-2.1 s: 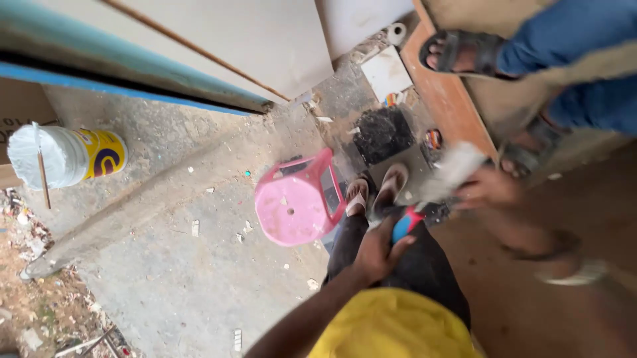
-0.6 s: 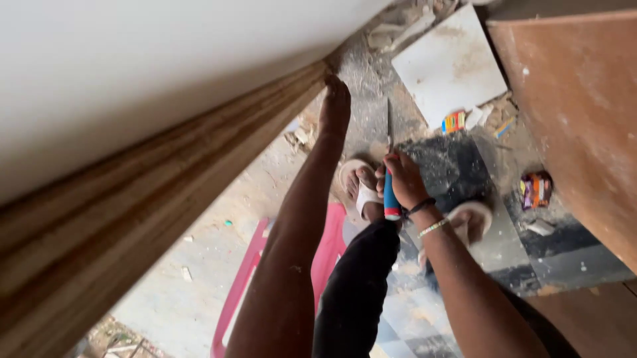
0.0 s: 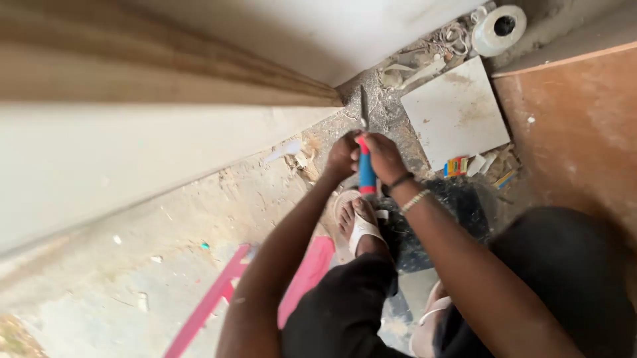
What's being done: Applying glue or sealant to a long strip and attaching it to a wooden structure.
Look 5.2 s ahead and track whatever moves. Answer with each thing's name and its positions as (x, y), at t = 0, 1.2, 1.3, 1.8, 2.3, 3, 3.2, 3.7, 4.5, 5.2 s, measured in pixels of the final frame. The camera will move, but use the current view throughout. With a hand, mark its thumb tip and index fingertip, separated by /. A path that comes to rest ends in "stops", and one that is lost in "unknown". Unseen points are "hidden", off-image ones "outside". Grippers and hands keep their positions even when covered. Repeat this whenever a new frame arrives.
chisel with blue and red handle: (364, 139) (362, 152) (363, 146) (354, 133) (355, 126) (354, 125) (352, 121) (417, 134) (405, 138) (389, 142)
left hand: (356, 150)/(357, 135) (370, 166)/(374, 171) (373, 161)/(377, 159) (371, 156)/(345, 130) (379, 151)/(372, 129) (374, 146)/(368, 132) (369, 144)/(365, 129) (370, 123)/(354, 111) (376, 111)/(393, 116) (365, 111)/(377, 112)
right hand: (363, 139)/(357, 144) (370, 113)/(356, 126) (367, 110)/(355, 122) (353, 107)/(345, 115) (354, 104)/(349, 113) (350, 107)/(343, 116) (349, 106)/(342, 114) (407, 123)/(398, 123) (398, 144)/(401, 138) (404, 107)/(398, 124)

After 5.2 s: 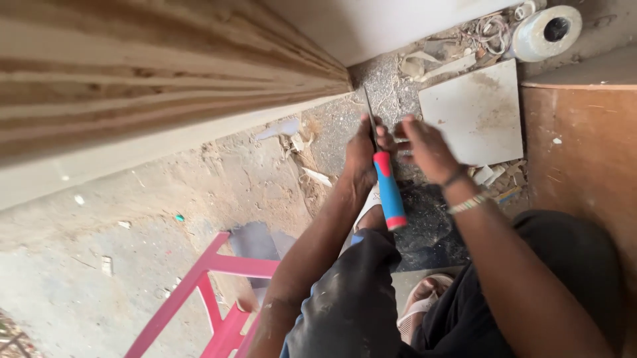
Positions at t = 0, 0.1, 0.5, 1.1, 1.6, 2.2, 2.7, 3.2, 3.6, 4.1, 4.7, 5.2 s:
chisel with blue and red handle: (380, 155) (380, 165) (355, 156) (346, 147) (353, 142) (369, 135) (402, 165) (408, 160) (384, 154) (358, 140) (353, 135) (349, 129)
left hand: (359, 115)/(371, 119) (362, 120)/(375, 127) (367, 190)/(360, 194) (369, 180)/(348, 155) (384, 180)/(364, 150) (361, 180)/(347, 142) (385, 197)/(381, 180) (384, 184)/(380, 174) (387, 185)/(379, 186) (384, 176)/(382, 183) (388, 168)/(377, 144) (378, 159)/(372, 135)
right hand: (404, 122)/(392, 137) (390, 112)/(379, 137) (375, 115)/(356, 120) (348, 115)/(339, 126) (348, 115)/(340, 127) (391, 96)/(372, 100) (453, 125)/(438, 100) (482, 122)/(481, 108) (476, 106)/(432, 108) (357, 115)/(346, 124) (347, 114)/(344, 127) (348, 108)/(342, 119)

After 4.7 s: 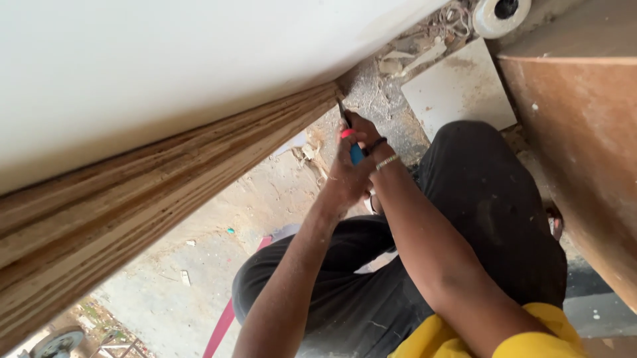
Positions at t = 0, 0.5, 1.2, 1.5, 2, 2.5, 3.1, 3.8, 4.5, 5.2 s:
chisel with blue and red handle: (347, 131) (345, 126) (349, 126) (351, 131) (351, 132) (349, 124) (349, 125) (362, 125) (347, 128) (373, 96)
left hand: (372, 159)/(362, 138) (364, 152)/(357, 130) (369, 151)/(360, 131) (374, 155)/(363, 137) (367, 153)/(357, 130) (369, 149)/(356, 125) (366, 149)/(352, 124) (389, 160)/(366, 133) (355, 150)/(335, 121) (355, 102)/(372, 94)
right hand: (345, 110)/(344, 123) (346, 103)/(343, 115) (347, 113)/(343, 115) (351, 112)/(348, 123) (352, 109)/(350, 118) (351, 107)/(348, 114) (347, 113)/(344, 114) (358, 99)/(356, 114) (337, 132)/(345, 107) (347, 110)/(349, 107)

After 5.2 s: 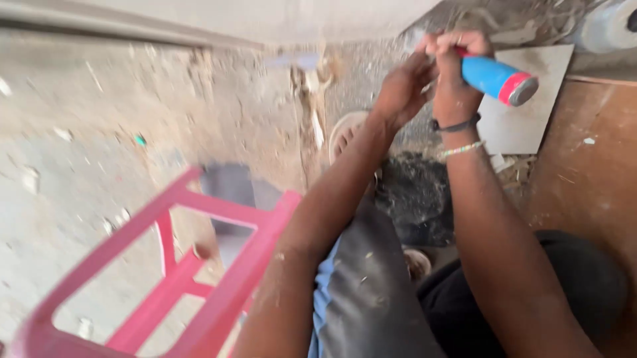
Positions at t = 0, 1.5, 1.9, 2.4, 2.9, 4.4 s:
chisel with blue and red handle: (460, 55) (430, 59) (432, 66) (432, 72) (427, 64) (507, 89)
left hand: (414, 56)/(436, 59) (404, 57)/(417, 54) (404, 61)/(416, 59) (406, 60)/(418, 60) (402, 58)/(413, 56) (403, 41)/(391, 54)
right hand: (444, 49)/(449, 47) (410, 63)/(426, 70) (405, 61)/(423, 73) (404, 66)/(419, 79) (401, 65)/(417, 75) (512, 86)/(536, 98)

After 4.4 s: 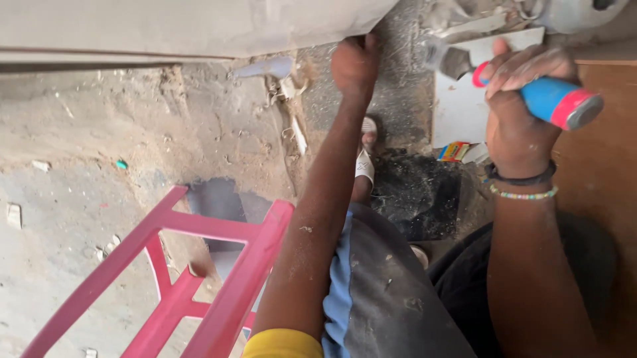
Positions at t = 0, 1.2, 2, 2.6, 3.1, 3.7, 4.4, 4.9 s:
chisel with blue and red handle: (488, 76) (402, 105) (364, 94) (368, 81) (357, 79) (366, 68) (364, 77) (365, 67)
left hand: (379, 31)/(369, 46) (368, 50)/(394, 79) (394, 164)/(393, 101) (424, 144)/(406, 135) (415, 108)/(406, 108) (423, 105)/(417, 108) (424, 108)/(418, 102) (419, 98)/(413, 94)
right hand: (492, 72)/(518, 83) (385, 116)/(396, 112) (361, 59)/(349, 68) (363, 48)/(356, 57) (353, 54)/(340, 64) (352, 51)/(339, 61) (351, 52)/(339, 66) (351, 47)/(341, 59)

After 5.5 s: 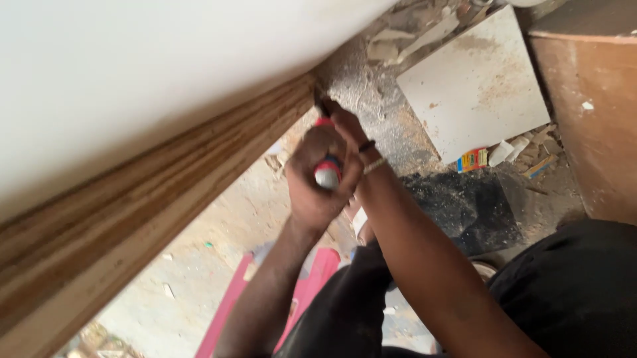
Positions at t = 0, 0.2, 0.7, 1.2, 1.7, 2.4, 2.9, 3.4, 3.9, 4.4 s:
chisel with blue and red handle: (323, 125) (325, 119) (328, 116) (347, 118) (399, 142) (391, 144) (379, 147) (375, 152) (355, 133) (350, 140)
left hand: (351, 153)/(339, 160) (351, 150)/(340, 156) (354, 144)/(344, 148) (374, 121)/(364, 129) (366, 162)/(349, 130) (328, 88)/(345, 92) (359, 84)/(376, 86) (377, 78)/(370, 64) (368, 205)/(347, 161) (417, 199)/(394, 188)
right hand: (326, 103)/(319, 110) (328, 103)/(320, 101) (329, 99)/(322, 111) (345, 101)/(335, 119) (389, 96)/(383, 110) (375, 108)/(377, 115) (360, 126)/(365, 121) (368, 118)/(371, 121) (361, 85)/(353, 101) (342, 96)/(337, 115)

